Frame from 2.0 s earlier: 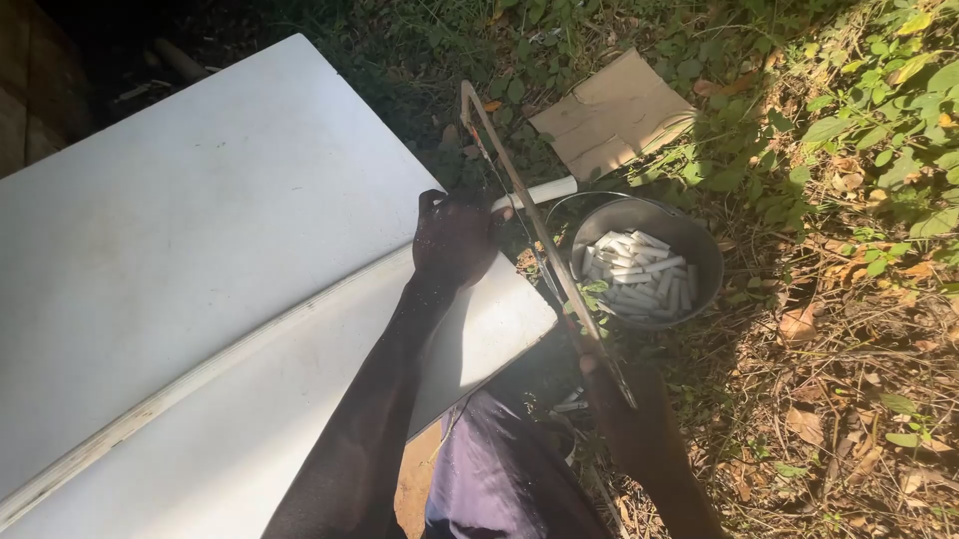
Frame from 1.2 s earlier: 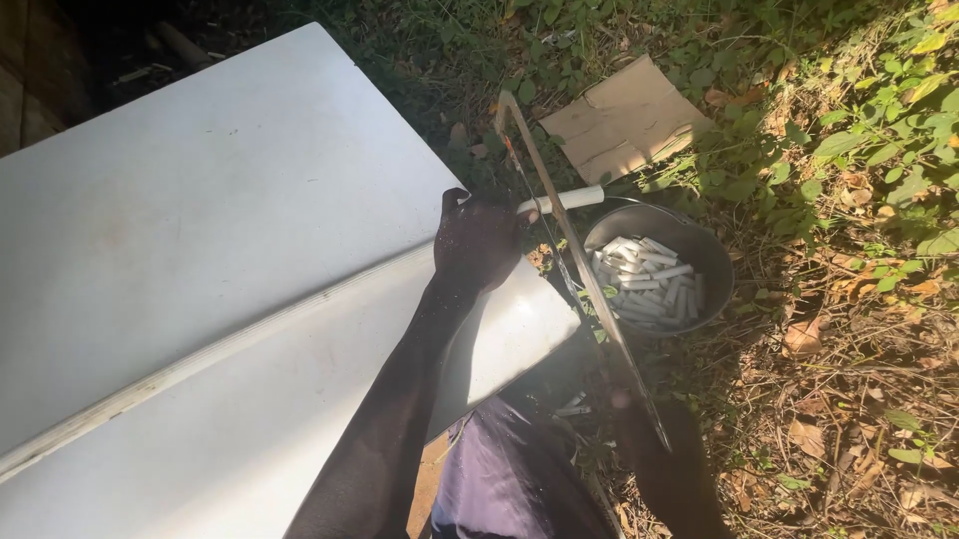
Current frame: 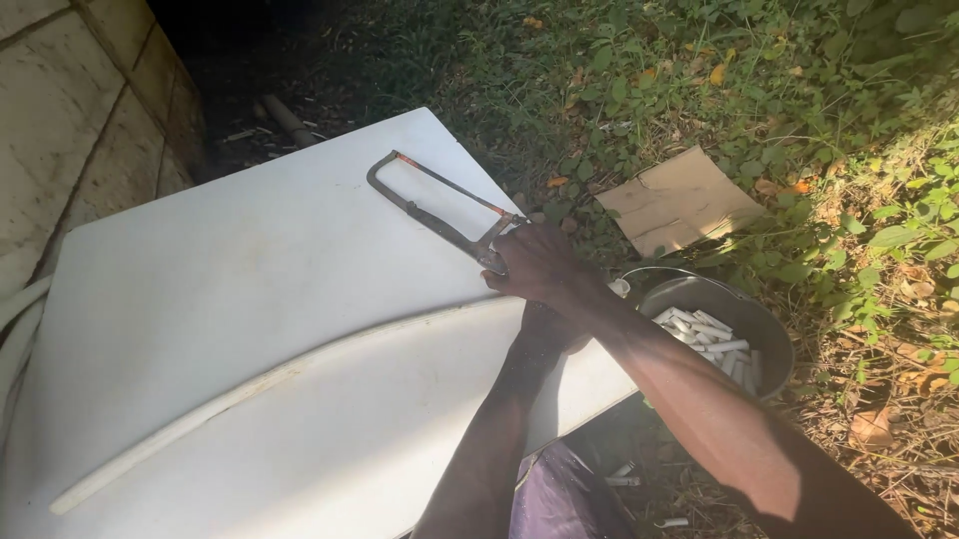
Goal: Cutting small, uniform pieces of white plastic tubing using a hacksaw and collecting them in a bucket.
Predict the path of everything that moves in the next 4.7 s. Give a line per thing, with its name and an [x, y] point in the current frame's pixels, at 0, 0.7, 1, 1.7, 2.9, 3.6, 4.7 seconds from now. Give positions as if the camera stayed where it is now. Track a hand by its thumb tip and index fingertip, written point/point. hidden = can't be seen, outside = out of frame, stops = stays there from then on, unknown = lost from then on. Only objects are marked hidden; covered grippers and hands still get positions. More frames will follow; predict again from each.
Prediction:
metal hacksaw with orange blade: [450, 232] [444, 255] [444, 255] [444, 255] [444, 255] [430, 258] [720, 315]
long curved white plastic tube: [307, 362] [299, 361] [312, 351] [324, 347] [328, 343] [296, 367] [321, 353]
left hand: [575, 268]/[560, 269] [607, 305]/[589, 303] [606, 308]/[593, 299] [610, 313]/[593, 309] [604, 309]/[584, 301] [606, 312]/[596, 305] [561, 309]/[562, 298]
right hand: [490, 277]/[511, 267] [638, 247]/[609, 264] [613, 276]/[629, 313] [611, 291]/[651, 321] [725, 433]/[708, 427] [499, 294]/[499, 283] [758, 421]/[748, 465]

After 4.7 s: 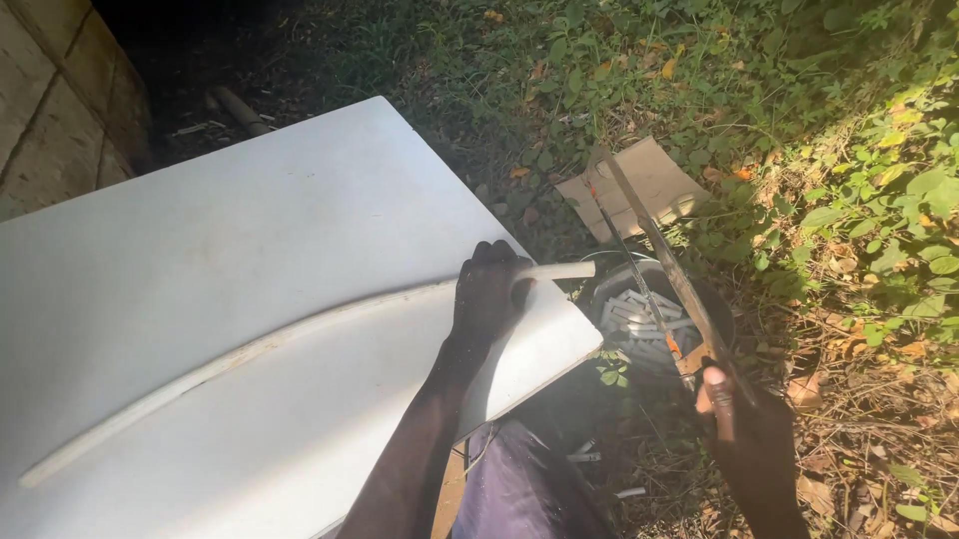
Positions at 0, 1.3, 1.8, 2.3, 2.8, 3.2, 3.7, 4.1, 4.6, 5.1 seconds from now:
metal hacksaw with orange blade: [674, 275] [611, 280] [612, 280] [611, 290] [601, 264] [597, 262] [603, 290] [620, 315] [617, 299] [604, 294]
long curved white plastic tube: [292, 331] [315, 357] [310, 356] [309, 363] [304, 365] [303, 362] [310, 366] [311, 374] [314, 364] [305, 368]
left hand: [529, 283]/[531, 273] [562, 260]/[541, 265] [563, 259]/[550, 260] [563, 258]/[547, 257] [561, 261]/[547, 265] stops
right hand: [710, 375]/[702, 417] [650, 394]/[663, 446] [657, 409]/[657, 412] [657, 411]/[675, 465] [644, 384]/[648, 418] [634, 371]/[647, 400] [640, 393]/[663, 434] [667, 430]/[668, 488] [663, 415]/[665, 463] [641, 404]/[666, 414]

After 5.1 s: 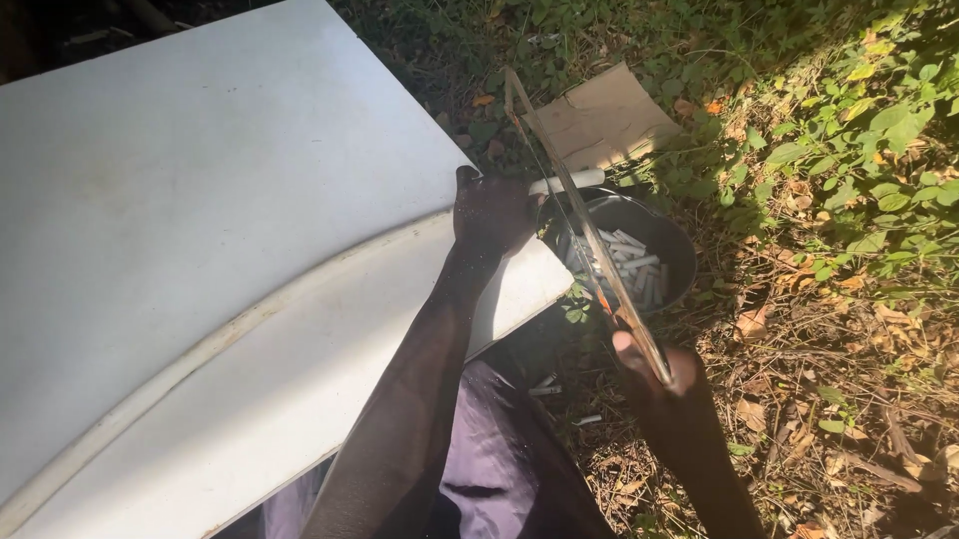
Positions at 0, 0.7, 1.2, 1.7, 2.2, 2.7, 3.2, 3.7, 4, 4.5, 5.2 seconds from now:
metal hacksaw with orange blade: [589, 232] [610, 277] [587, 260] [584, 230] [577, 194] [603, 180] [584, 168] [583, 211] [583, 221] [585, 234] [570, 219]
long curved white plastic tube: [252, 317] [265, 319] [264, 311] [257, 302] [251, 300] [250, 295] [249, 295] [263, 308] [267, 314] [267, 312] [260, 313]
right hand: [621, 348]/[643, 355] [642, 384]/[666, 449] [610, 319]/[624, 300] [624, 333]/[639, 335] [607, 277]/[596, 301] [665, 248]/[631, 269] [620, 206]/[603, 261] [617, 309]/[602, 331] [611, 333]/[617, 350] [614, 362]/[604, 336] [598, 325]/[603, 373]

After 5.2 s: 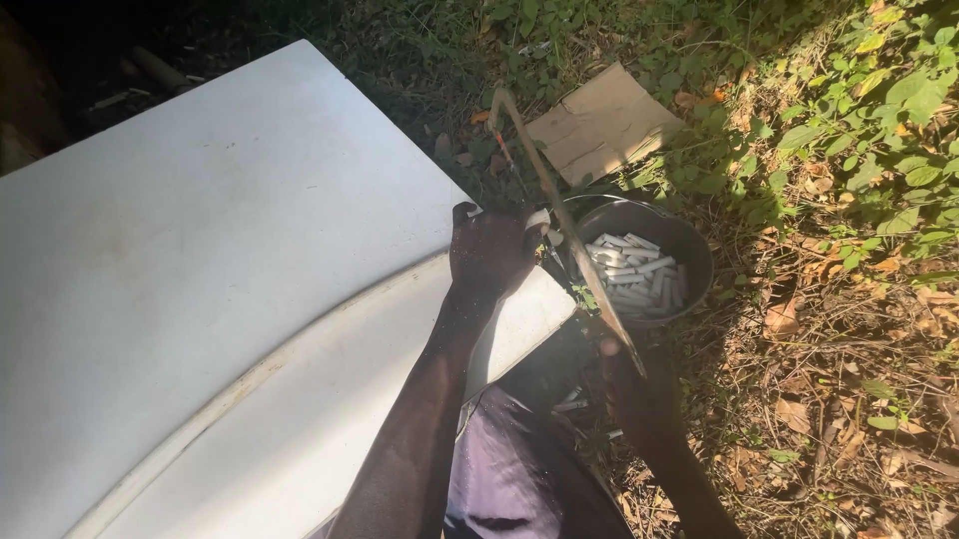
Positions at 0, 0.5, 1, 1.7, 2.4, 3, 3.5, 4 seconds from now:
metal hacksaw with orange blade: [571, 234] [609, 195] [445, 264] [401, 247] stops
long curved white plastic tube: [273, 361] [274, 363] [250, 386] [296, 305] hidden hidden [324, 266] [282, 309]
short piece of white tubing: hidden hidden hidden hidden hidden hidden [483, 304] [555, 329]
left hand: [539, 222]/[538, 216] [538, 213]/[518, 212] [440, 208]/[417, 198] [423, 240]/[414, 230] unknown
right hand: [608, 342]/[619, 389] [643, 297]/[642, 335] [469, 318]/[503, 321] [531, 332]/[520, 329] [500, 331]/[493, 322] [528, 338]/[522, 332] [546, 334]/[537, 329] [558, 335]/[552, 335]

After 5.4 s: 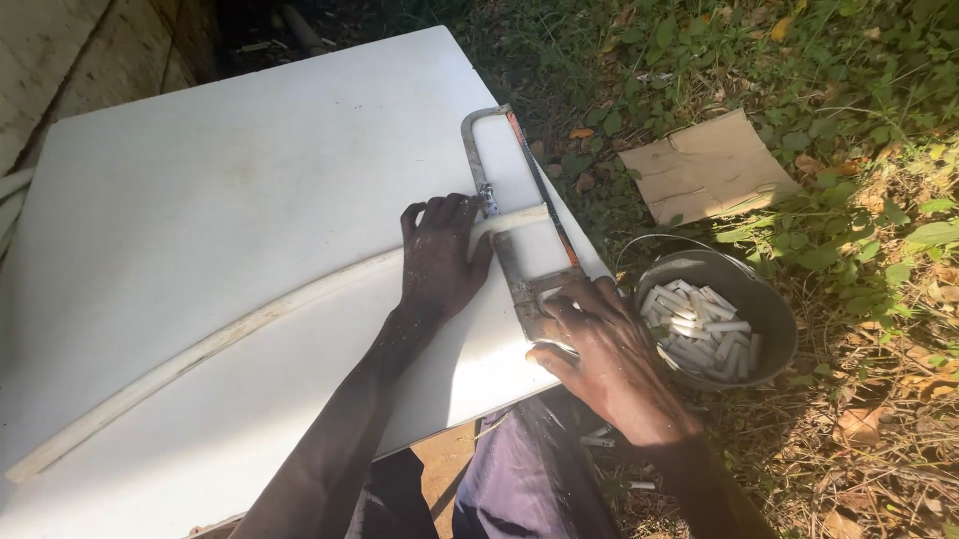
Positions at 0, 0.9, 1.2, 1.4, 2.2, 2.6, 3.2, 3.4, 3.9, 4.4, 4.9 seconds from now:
metal hacksaw with orange blade: [506, 247] [805, 296] [760, 297] [686, 264] [662, 280] [677, 301] [678, 301] [677, 302] [674, 310] [701, 320] [668, 276]
long curved white plastic tube: [270, 311] [363, 321] [362, 322] [362, 313] [366, 307] [364, 307] [368, 305] [369, 306] [374, 306] stops
left hand: [488, 235]/[485, 206] [593, 259]/[592, 237] [607, 253]/[605, 227] [611, 252]/[597, 240] stops
right hand: [538, 351]/[548, 315] [789, 419]/[838, 396] [756, 424]/[735, 459] [709, 415]/[700, 453] [688, 417]/[692, 478] [706, 445]/[704, 467] [703, 464]/[696, 428] [711, 465]/[707, 436] [698, 453]/[724, 532] [735, 463]/outside [692, 393]/[693, 431]

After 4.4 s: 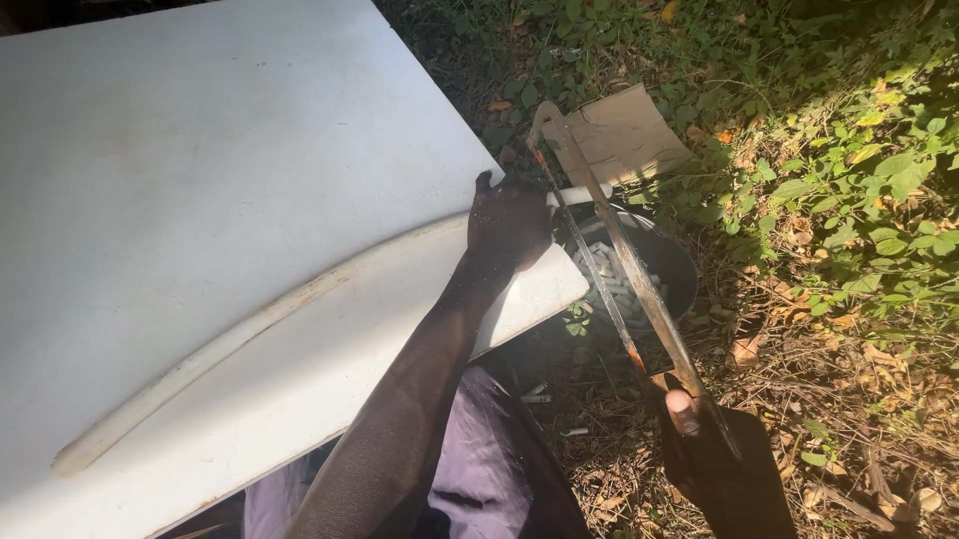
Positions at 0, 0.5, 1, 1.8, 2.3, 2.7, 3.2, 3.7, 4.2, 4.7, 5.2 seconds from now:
metal hacksaw with orange blade: [634, 271] [600, 234] [587, 206] [592, 194] [602, 183] [641, 264] [638, 276] [623, 249] [594, 203] [612, 261] [600, 292]
long curved white plastic tube: [310, 290] [309, 293] [305, 298] [319, 282] [322, 282] [332, 292] [327, 283] [327, 278] [333, 277] [331, 282] [331, 288]
left hand: [552, 210]/[540, 212] [549, 211]/[537, 206] [552, 212]/[538, 213] [564, 223]/[544, 228] [574, 222]/[553, 233] [583, 219]/[553, 230] [574, 211]/[550, 228] [574, 211]/[551, 218] [570, 217]/[550, 223] [569, 218]/[547, 223] [568, 222]/[544, 230]
right hand: [671, 393]/[682, 462] [630, 338]/[631, 372] [616, 317]/[638, 318] [633, 306]/[647, 306] [626, 292]/[662, 302] [669, 387]/[666, 428] [668, 395]/[666, 467] [660, 398]/[673, 466] [611, 301]/[653, 301] [634, 399]/[633, 376] [636, 439]/[627, 418]

